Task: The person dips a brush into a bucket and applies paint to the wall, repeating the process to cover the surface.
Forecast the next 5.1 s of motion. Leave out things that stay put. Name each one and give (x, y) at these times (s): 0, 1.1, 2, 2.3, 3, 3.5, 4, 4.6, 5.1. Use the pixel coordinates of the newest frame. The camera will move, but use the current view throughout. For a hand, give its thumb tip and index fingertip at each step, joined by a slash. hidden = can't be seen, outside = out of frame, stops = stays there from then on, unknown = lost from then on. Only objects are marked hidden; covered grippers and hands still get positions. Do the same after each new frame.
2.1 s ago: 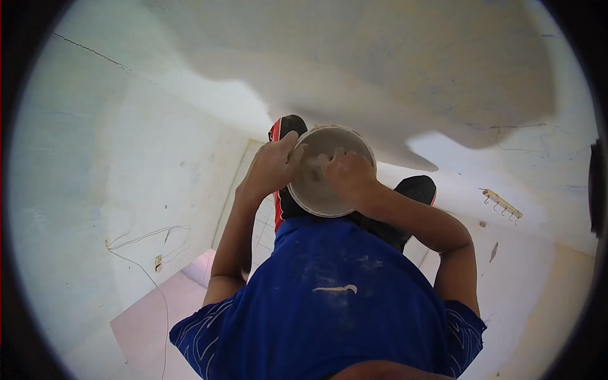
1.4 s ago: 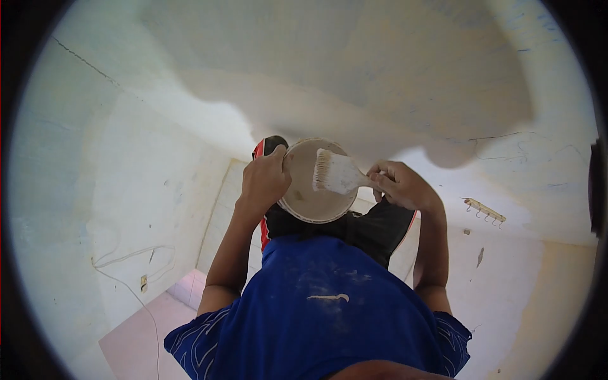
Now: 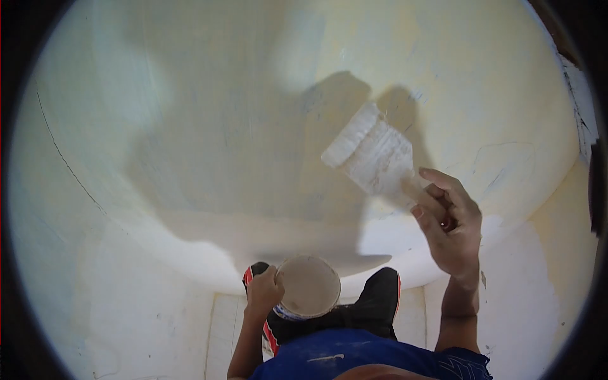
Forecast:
wide paint-covered brush: (382, 163) hidden hidden hidden hidden hidden hidden outside (257, 107)
left hand: (282, 273)/(275, 278) (279, 273)/(272, 277) (275, 274)/(271, 278) (276, 274)/(271, 278) (273, 277)/(268, 280) (271, 278)/(267, 282) (272, 278)/(265, 284) stops

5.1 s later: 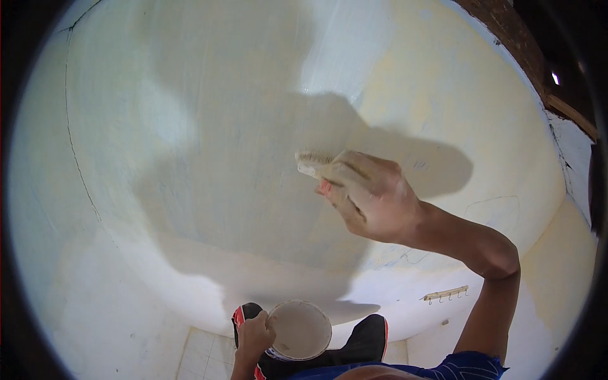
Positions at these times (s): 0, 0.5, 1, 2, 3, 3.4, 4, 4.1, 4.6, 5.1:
wide paint-covered brush: (317, 168) (333, 26) outside (342, 6) (310, 207) (388, 57) (356, 173) (390, 92) (390, 38) (417, 19)
right hand: (343, 181)/(331, 173) (350, 43)/(345, 31) outside outside (300, 243)/(305, 230) (414, 35)/(412, 37) (371, 177)/(370, 181) (404, 93)/(402, 96) (403, 55)/(398, 40) outside

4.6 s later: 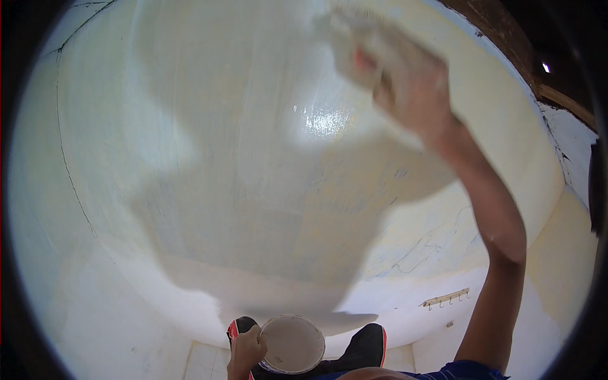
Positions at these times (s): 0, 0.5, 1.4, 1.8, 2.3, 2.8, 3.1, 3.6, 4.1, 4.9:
wide paint-covered brush: (346, 40) (378, 14) (372, 13) (381, 46) (363, 136) (370, 121) (374, 112) (353, 177) (334, 228) (312, 284)
right hand: (363, 56)/(354, 40) outside (401, 40)/(402, 30) (413, 15)/(415, 11) (371, 177)/(365, 171) outside (379, 153)/(378, 150) (426, 5)/(433, 4) (342, 238)/(333, 230) (324, 287)/(322, 286)

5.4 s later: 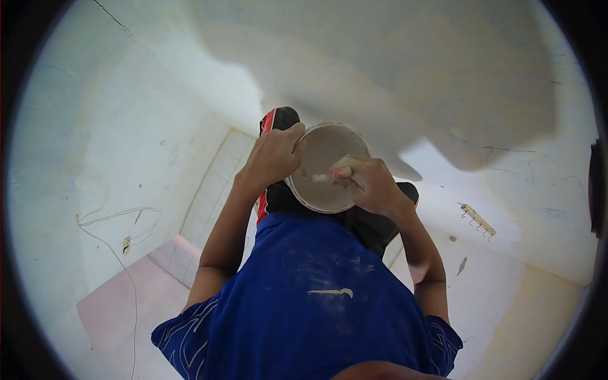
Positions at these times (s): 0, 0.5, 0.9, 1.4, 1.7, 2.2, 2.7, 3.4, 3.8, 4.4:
small white paint bucket: (328, 167) (332, 168) (333, 167) (333, 167) (333, 165) (334, 165) (332, 166) (341, 174) (342, 173) (333, 170)
wide paint-covered brush: (330, 176) (318, 165) (324, 161) (317, 161) (334, 168) (351, 175) (357, 174) (368, 190) (369, 191) (369, 185)
left hand: (304, 141)/(295, 142) (310, 138)/(299, 142) (310, 136)/(300, 140) (312, 137)/(301, 141) (310, 136)/(298, 141) (312, 136)/(299, 141) (308, 136)/(296, 140) (318, 141)/(307, 141) (320, 142)/(311, 142) (312, 141)/(302, 140)
right hand: (341, 178)/(338, 175) (329, 172)/(316, 163) (328, 168)/(321, 158) (328, 169)/(320, 163) (341, 169)/(336, 164) (366, 179)/(369, 176) (369, 192)/(375, 183) (390, 199)/(392, 191) (389, 200)/(391, 195) (397, 189)/(396, 183)

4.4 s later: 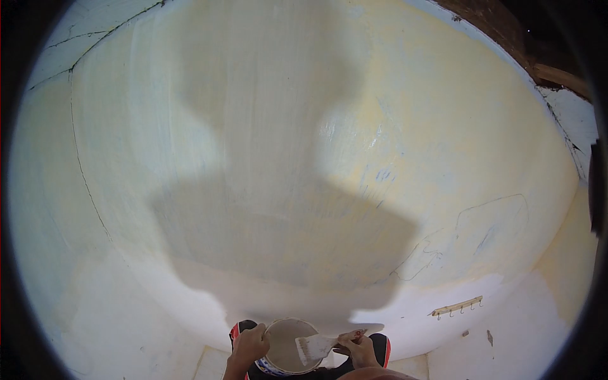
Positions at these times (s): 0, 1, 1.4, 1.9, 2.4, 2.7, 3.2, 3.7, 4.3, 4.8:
wide paint-covered brush: (321, 347) outside outside outside (353, 101) (358, 82) (366, 57) (368, 116) (366, 172) (337, 224)
right hand: (341, 339)/(340, 337) outside outside outside (374, 109)/(371, 100) outside (384, 63)/(377, 56) outside (382, 177)/(381, 171) (335, 258)/(335, 250)

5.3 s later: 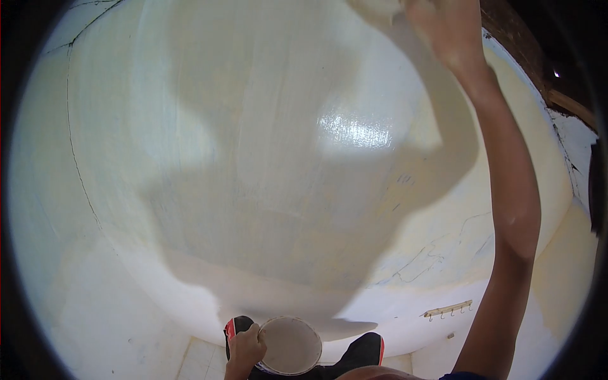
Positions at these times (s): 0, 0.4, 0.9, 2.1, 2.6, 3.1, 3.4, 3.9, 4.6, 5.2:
small white paint bucket: (289, 346) (287, 347) (287, 346) (289, 346) (290, 345) (282, 350) (282, 348) (280, 347) (276, 351) (274, 349)
wide paint-covered brush: (388, 11) (304, 69) (428, 58) (335, 289) (380, 210) (328, 252) (338, 215) (329, 190) (305, 269) (296, 271)
left hand: (264, 331)/(257, 336) (262, 332)/(255, 337) (261, 332)/(255, 337) (264, 332)/(257, 338) (264, 331)/(257, 338) (255, 336)/(249, 342) (255, 334)/(249, 340) (252, 335)/(247, 340) (247, 340)/(243, 344) (246, 337)/(240, 342)
right hand: outside (319, 95)/(290, 98) (437, 21)/(447, 20) (337, 302)/(336, 300) (373, 239)/(376, 231) (334, 265)/(333, 260) (329, 248)/(331, 241) (350, 202)/(340, 197) (309, 280)/(302, 273) (290, 290)/(289, 290)

